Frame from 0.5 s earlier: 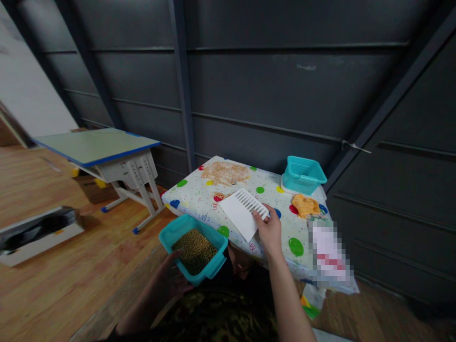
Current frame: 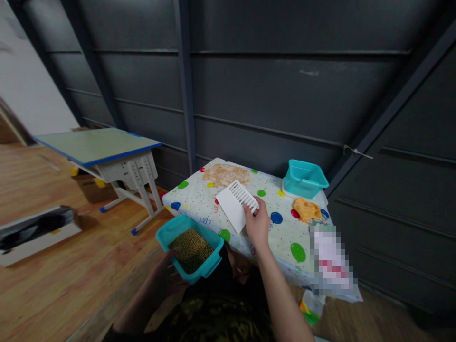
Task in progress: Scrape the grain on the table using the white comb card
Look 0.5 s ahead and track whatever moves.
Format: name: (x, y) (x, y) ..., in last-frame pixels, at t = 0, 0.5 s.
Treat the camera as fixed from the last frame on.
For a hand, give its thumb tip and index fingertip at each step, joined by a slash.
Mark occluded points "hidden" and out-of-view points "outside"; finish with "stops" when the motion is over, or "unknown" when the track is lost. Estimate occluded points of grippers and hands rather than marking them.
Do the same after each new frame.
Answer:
white comb card: (236, 203) (229, 197)
right hand: (247, 205)/(251, 198) (240, 199)/(241, 190)

